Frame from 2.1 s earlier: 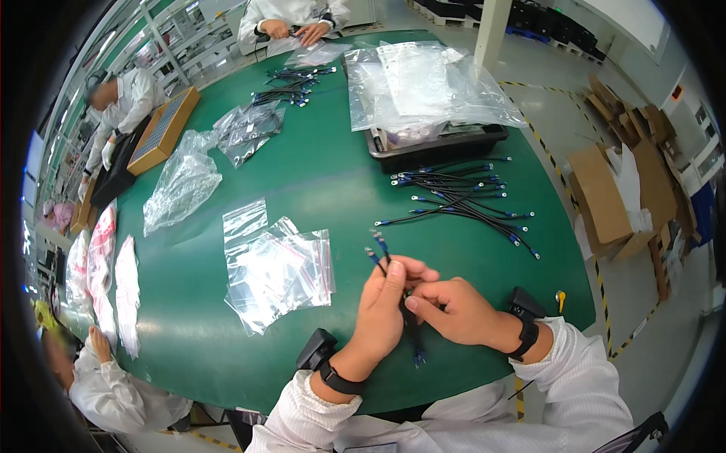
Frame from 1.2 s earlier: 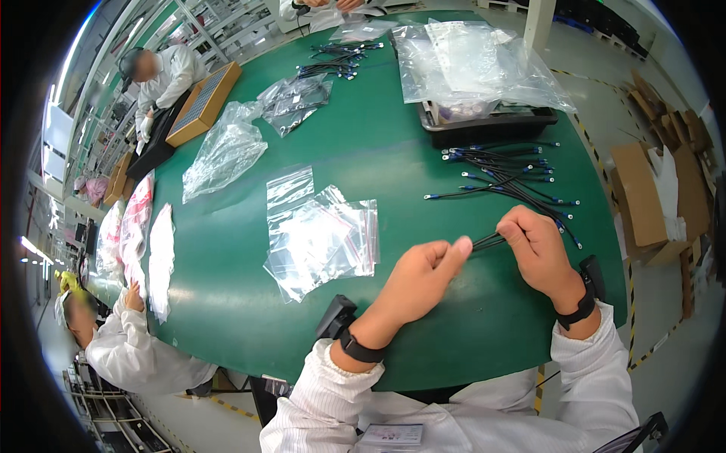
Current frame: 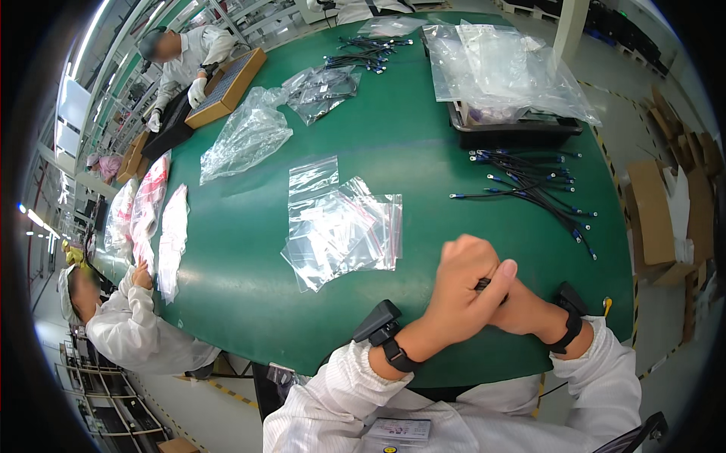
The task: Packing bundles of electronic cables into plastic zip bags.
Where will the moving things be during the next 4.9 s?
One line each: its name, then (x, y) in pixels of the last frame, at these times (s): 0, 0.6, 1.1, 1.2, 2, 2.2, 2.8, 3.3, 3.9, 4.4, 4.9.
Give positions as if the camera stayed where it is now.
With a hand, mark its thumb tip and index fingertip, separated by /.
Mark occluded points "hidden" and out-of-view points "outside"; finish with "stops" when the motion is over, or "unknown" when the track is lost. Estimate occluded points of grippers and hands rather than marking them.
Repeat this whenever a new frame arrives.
black cable bundle with blue terminals: (485, 284) (514, 254) (505, 264) (503, 267) (508, 251) (521, 227) (526, 232) (510, 249) (505, 266) (515, 254) (515, 261)
small clear zip bag: (313, 188) (313, 188) (313, 188) (312, 188) (362, 184) (466, 245) (465, 235) (469, 292) (459, 301) (462, 241) (471, 243)
left hand: (508, 264)/(488, 285) (358, 205)/(344, 184) (342, 210)/(327, 189) (340, 220)/(329, 207) (343, 206)/(351, 193) (435, 265)/(453, 264) (386, 246)/(415, 221) (474, 242)/(476, 250) (462, 255)/(450, 269) (477, 267)/(468, 270) (473, 266)/(469, 274)
right hand: (467, 308)/(462, 260) (483, 265)/(478, 273) (477, 274)/(473, 279) (477, 276)/(473, 280) (481, 267)/(473, 273) (502, 232)/(479, 254) (496, 245)/(498, 257) (483, 268)/(481, 276) (477, 292)/(476, 292) (487, 265)/(488, 271) (489, 275)/(487, 282)

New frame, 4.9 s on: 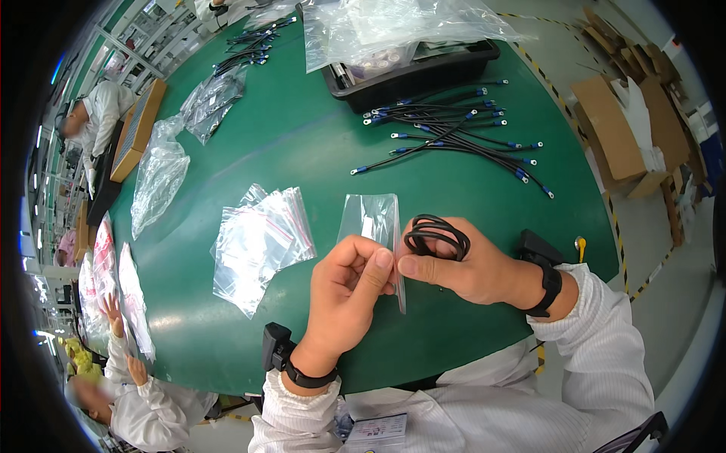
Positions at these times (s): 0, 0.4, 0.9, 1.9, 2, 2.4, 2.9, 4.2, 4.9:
small clear zip bag: (372, 232) (375, 237) (376, 234) (377, 238) (379, 238) (376, 232) (394, 267) stops
left hand: (387, 255)/(389, 263) (386, 256)/(391, 265) (390, 254)/(393, 264) (388, 256)/(388, 269) (387, 257)/(389, 269) (388, 259)/(392, 256) (388, 267)/(398, 272) (381, 270)/(395, 278) (378, 267)/(391, 280)
right hand: (404, 266)/(408, 270) (405, 267)/(410, 271) (405, 263)/(404, 265) (405, 266)/(405, 269) (405, 266)/(405, 269) (402, 267)/(404, 263) (407, 269)/(404, 267) (408, 279)/(407, 274) (408, 285)/(406, 278)

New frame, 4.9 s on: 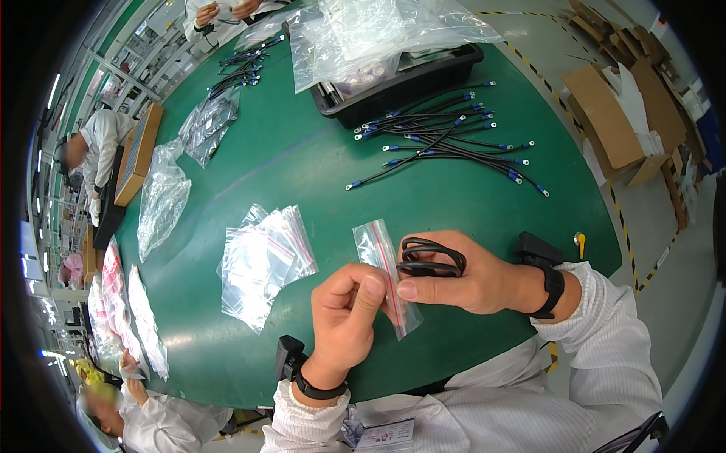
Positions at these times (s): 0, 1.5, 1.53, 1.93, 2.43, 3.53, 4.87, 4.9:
black cable bundle with blue terminals: (431, 258) (413, 263) (414, 263) (418, 247) (411, 242) (403, 246) (392, 256) (392, 253)
small clear zip bag: (385, 274) (353, 240) (353, 241) (363, 263) (351, 219) (337, 220) (344, 206) (344, 205)
left hand: (373, 279)/(388, 290) (391, 267)/(380, 276) (392, 270)/(381, 279) (396, 277)/(392, 296) (355, 259)/(346, 271) (370, 263)/(364, 272) (357, 253)/(347, 236) (360, 254)/(349, 233)
right hand: (402, 294)/(402, 287) (400, 266)/(410, 264) (398, 269)/(409, 267) (394, 270)/(403, 281) (402, 255)/(418, 254) (399, 235)/(401, 261) (398, 243)/(390, 259) (399, 239)/(390, 250)

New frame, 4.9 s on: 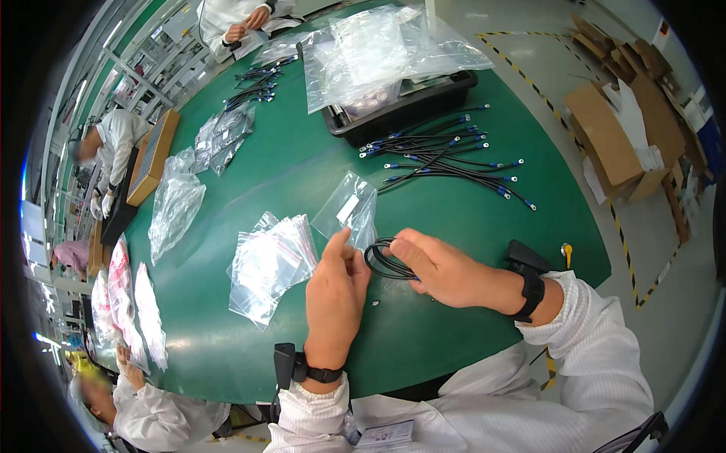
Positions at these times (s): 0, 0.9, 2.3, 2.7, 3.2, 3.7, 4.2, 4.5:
black cable bundle with blue terminals: (390, 258) (397, 240) (426, 282) (377, 259) (386, 264) (397, 270) (389, 281) (410, 284)
small clear zip bag: (349, 215) (356, 221) (431, 286) (377, 250) (386, 253) (386, 242) (379, 247) (397, 245)
left hand: (362, 259)/(352, 240) (396, 272)/(402, 263) (420, 273)/(411, 255) (352, 247)/(360, 242) (362, 257)/(366, 229) (349, 246)/(353, 243) (335, 247)/(334, 246) (344, 246)/(343, 250)
right hand: (396, 245)/(388, 257) (410, 217)/(394, 254) (421, 209)/(404, 217) (405, 258)/(413, 236) (428, 253)/(434, 251) (428, 213)/(424, 209) (409, 230)/(403, 236) (413, 221)/(408, 234)

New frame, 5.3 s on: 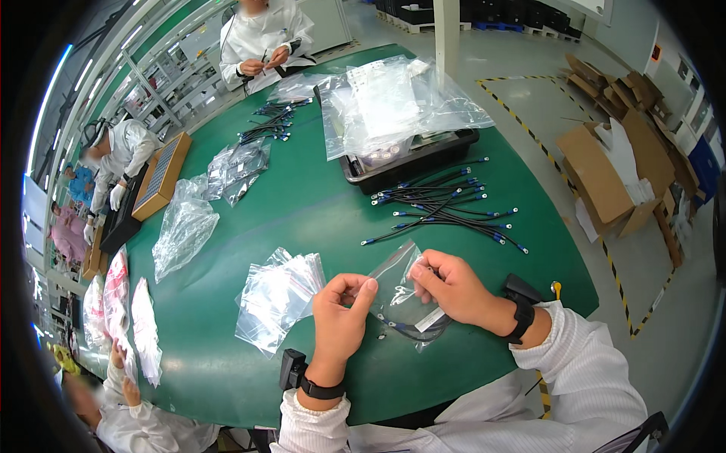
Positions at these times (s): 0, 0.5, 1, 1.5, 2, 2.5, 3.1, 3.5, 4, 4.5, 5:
black cable bundle with blue terminals: (415, 328) (414, 336) (411, 341) (421, 348) (426, 347) (422, 347) hidden hidden hidden hidden hidden
small clear zip bag: (406, 298) (405, 307) (404, 317) (411, 330) (418, 336) (411, 332) hidden hidden hidden hidden hidden
black cable bundle with blue terminals: hidden hidden hidden hidden hidden hidden hidden hidden (442, 207) (446, 205) (410, 256)
left hand: (372, 283)/(370, 285) (373, 287)/(372, 288) (380, 288)/(378, 289) (390, 290)/(388, 291) (404, 293)/(401, 298) (381, 317)/(379, 318) outside (260, 429)/(264, 422) (376, 278)/(378, 279) (408, 301)/(407, 302) (397, 286)/(403, 278)

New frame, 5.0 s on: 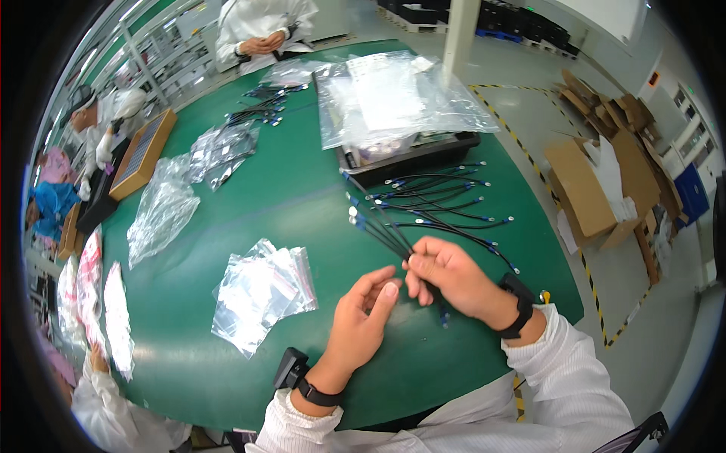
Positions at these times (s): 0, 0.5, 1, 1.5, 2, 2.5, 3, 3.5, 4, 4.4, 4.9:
black cable bundle with blue terminals: (406, 256) (360, 288) (433, 299) (423, 283) (393, 290) (403, 315) (400, 317) (391, 311) (419, 285) (414, 292) (394, 306)
small clear zip bag: hidden hidden hidden hidden hidden hidden hidden hidden hidden (265, 293) (356, 339)
left hand: (391, 286)/(395, 278) (340, 266)/(361, 261) (431, 306)/(442, 333) (405, 287)/(394, 311) (383, 265)/(376, 282) (414, 296)/(399, 293) (410, 313)/(416, 302) (400, 303)/(403, 290) (241, 262)/(211, 253) (250, 263)/(241, 260) (349, 294)/(346, 303)
right hand: (413, 259)/(408, 269) (427, 251)/(423, 254) (426, 271)/(401, 287) (427, 270)/(434, 283) (406, 295)/(396, 301) (401, 356)/(376, 314) (391, 352)/(369, 318) (384, 330)/(371, 317) (388, 296)/(382, 300) (386, 303)/(381, 307) (371, 325)/(377, 327)

